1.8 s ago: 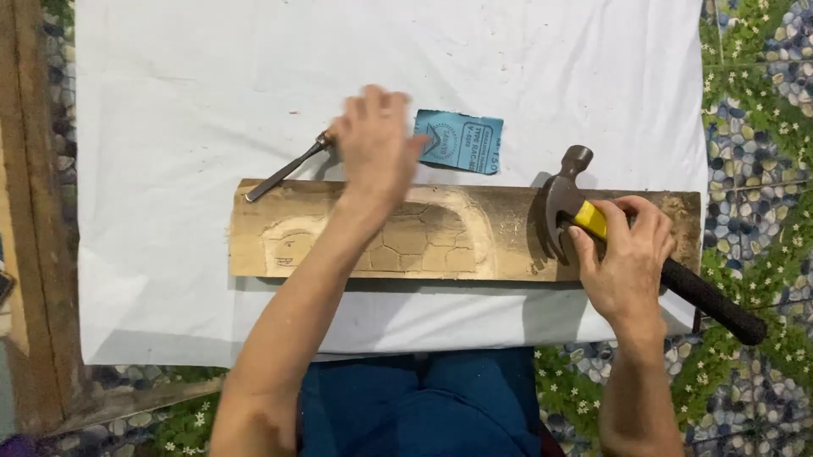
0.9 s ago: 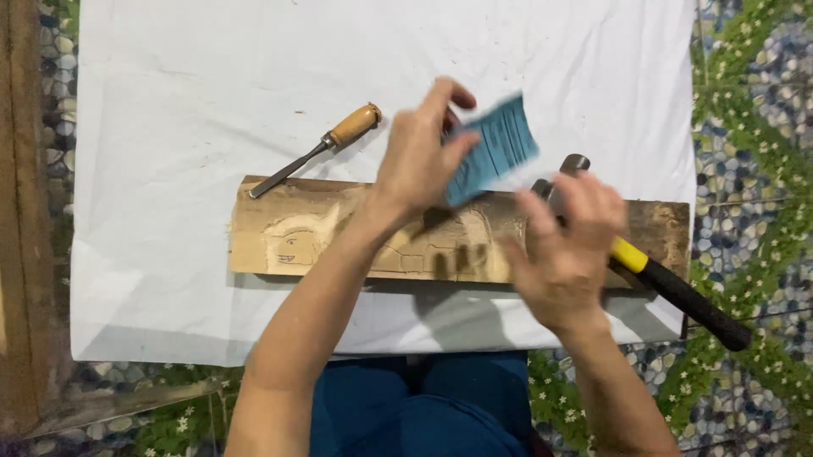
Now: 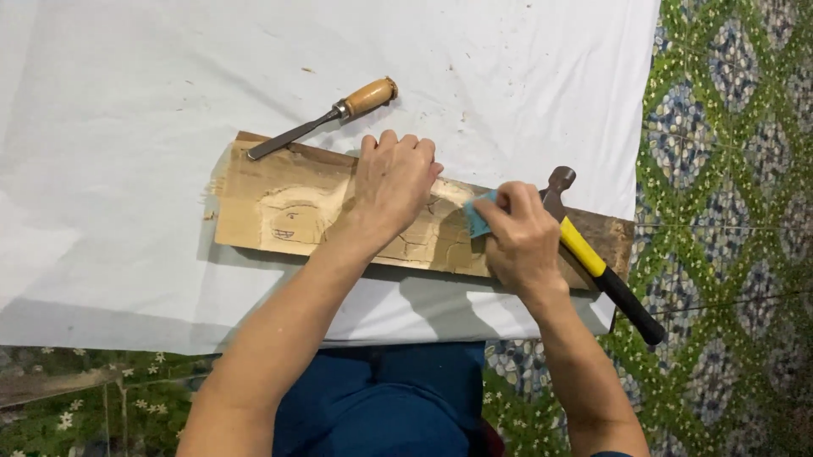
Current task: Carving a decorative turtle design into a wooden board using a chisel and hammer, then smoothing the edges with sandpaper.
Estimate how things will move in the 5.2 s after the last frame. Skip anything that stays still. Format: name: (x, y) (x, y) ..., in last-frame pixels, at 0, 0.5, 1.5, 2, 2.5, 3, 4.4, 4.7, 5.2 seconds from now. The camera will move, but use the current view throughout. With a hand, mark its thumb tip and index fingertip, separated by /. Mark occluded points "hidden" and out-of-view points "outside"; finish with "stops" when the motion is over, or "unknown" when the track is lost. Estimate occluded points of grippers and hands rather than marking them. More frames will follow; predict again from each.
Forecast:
blue sandpaper piece: (483, 213) (474, 203) (466, 198) (484, 193) (459, 199) (473, 207) (504, 231) (471, 208) (473, 218)
left hand: (433, 166)/(424, 167) (433, 169)/(425, 168) (421, 153)/(423, 148) (421, 158)/(418, 155) (422, 160)/(420, 157) (420, 155)/(419, 153) (438, 253)/(436, 244) (440, 250)/(435, 242) (438, 246)/(434, 239)
right hand: (496, 211)/(478, 210) (475, 202)/(464, 196) (459, 195)/(452, 187) (479, 192)/(473, 185) (457, 204)/(453, 197) (471, 204)/(467, 205) (519, 234)/(501, 218) (493, 206)/(472, 199) (487, 212)/(467, 206)

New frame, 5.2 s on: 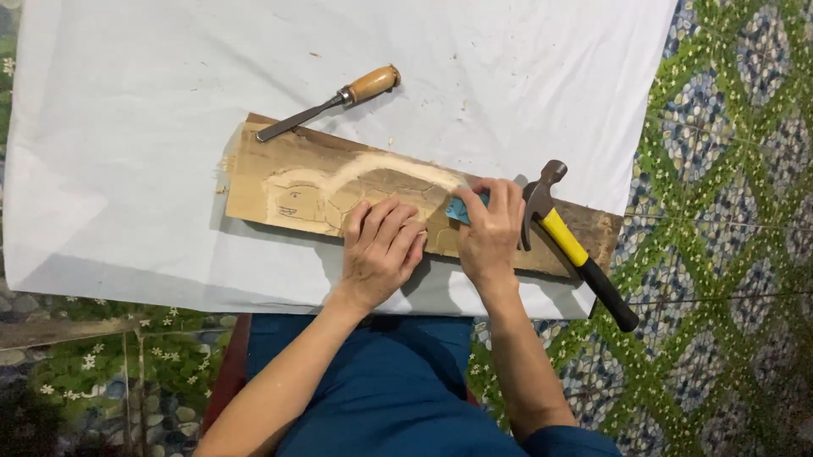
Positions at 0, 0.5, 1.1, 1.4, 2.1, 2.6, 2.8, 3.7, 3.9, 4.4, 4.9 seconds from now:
blue sandpaper piece: (462, 208) (463, 205) (474, 205) (474, 206) (480, 206) (471, 200) (478, 208) (465, 195) stops
right hand: (475, 204)/(457, 197) (475, 197)/(459, 191) (493, 206)/(472, 198) (477, 197)/(466, 191) (472, 203)/(472, 198) (464, 201)/(463, 196) (474, 205)/(471, 202) (463, 192)/(458, 189) (463, 184)/(457, 183) (455, 187)/(451, 185) (456, 187)/(449, 187)

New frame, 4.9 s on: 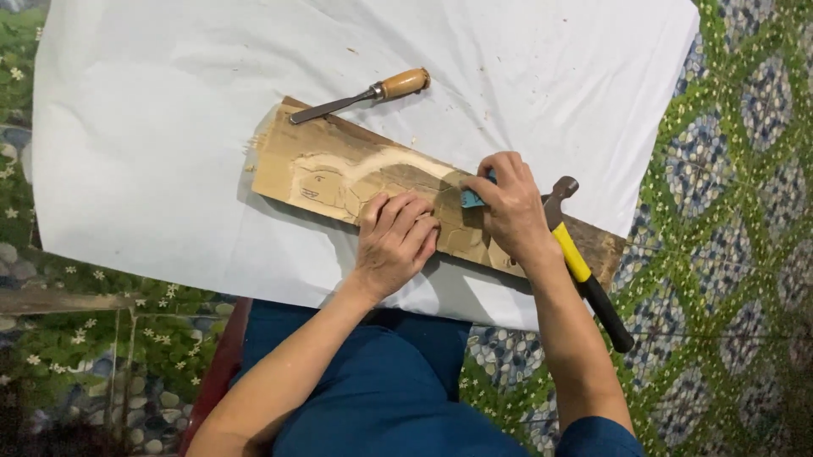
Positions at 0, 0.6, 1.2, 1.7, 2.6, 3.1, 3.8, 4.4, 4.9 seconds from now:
blue sandpaper piece: (474, 193) (458, 186) (440, 181) (457, 188) (484, 205) (509, 217) (498, 228) (485, 218) (490, 228)
right hand: (471, 189)/(465, 187) (451, 187)/(449, 180) (435, 176)/(430, 172) (458, 179)/(447, 177) (484, 197)/(478, 196) (514, 209)/(502, 208) (503, 215)/(491, 218) (481, 211)/(477, 212) (491, 217)/(485, 221)

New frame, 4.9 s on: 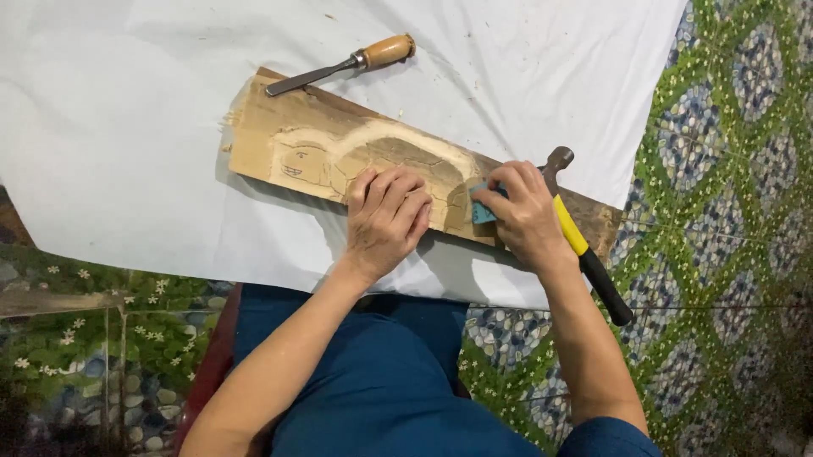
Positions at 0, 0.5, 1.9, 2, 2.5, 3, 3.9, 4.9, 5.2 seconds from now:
blue sandpaper piece: (484, 204) (485, 192) (481, 184) (484, 183) (483, 186) (487, 187) (477, 174) (474, 170) (466, 173)
left hand: (432, 202)/(426, 200) (430, 202)/(425, 200) (430, 200)/(426, 199) (431, 201)/(424, 198) (228, 192)/(167, 163) (80, 90)/(42, 116) (45, 140)/(36, 143) (129, 160)/(92, 144) (49, 204)/(30, 188)
right hand: (485, 192)/(478, 197) (484, 186)/(481, 188) (482, 178)/(476, 178) (483, 175)/(478, 173) (485, 180)/(477, 176) (505, 183)/(480, 174) (486, 165)/(473, 163) (471, 168)/(469, 158) (459, 170)/(459, 156)

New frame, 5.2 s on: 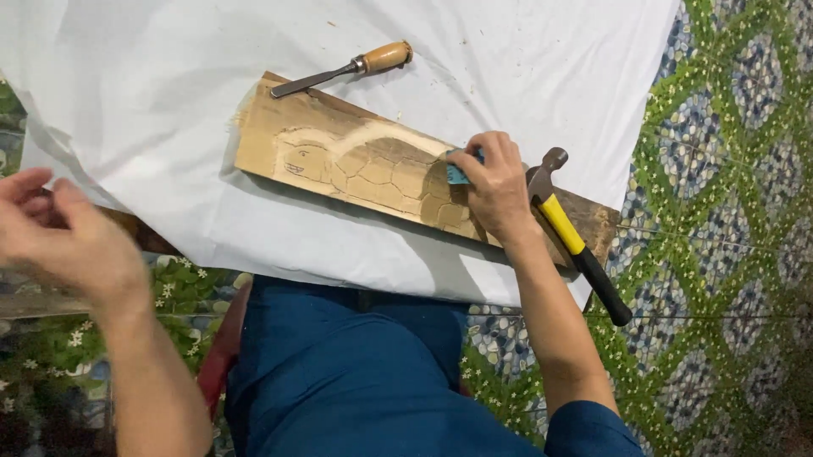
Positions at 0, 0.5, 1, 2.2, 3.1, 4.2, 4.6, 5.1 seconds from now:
blue sandpaper piece: (459, 169) (468, 168) (445, 161) (434, 151) (447, 156) (471, 165) (463, 168) (463, 165)
left hand: (60, 191)/(43, 175) (408, 213)/(406, 198) stops
right hand: (453, 167)/(451, 151) (470, 163)/(461, 161) (443, 158)/(438, 154) (431, 150)/(427, 146) (446, 158)/(443, 155) (472, 164)/(465, 161) (465, 166)/(458, 164) (464, 163)/(460, 162)

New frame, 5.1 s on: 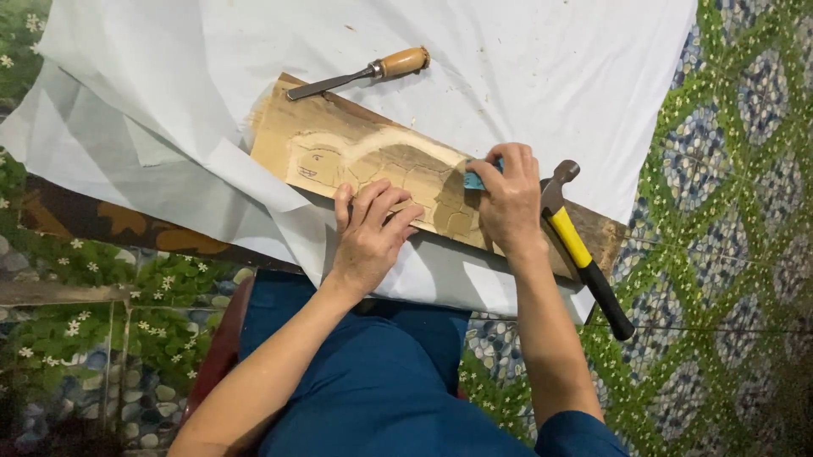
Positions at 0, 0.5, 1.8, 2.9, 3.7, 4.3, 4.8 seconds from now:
blue sandpaper piece: (476, 176) (498, 187) (528, 291) (524, 309) (544, 284) (469, 167) (456, 166)
left hand: (419, 222)/(418, 206) (419, 221)/(420, 205) (469, 222)/(466, 191) (454, 198)/(448, 162) (417, 174)/(419, 152) (427, 169)/(421, 153) (428, 165)/(423, 158)
right hand: (478, 174)/(474, 173) (499, 180)/(495, 180) (533, 284)/(517, 277) (512, 297)/(509, 295) (527, 276)/(527, 267) (457, 175)/(460, 158) (448, 177)/(449, 157)

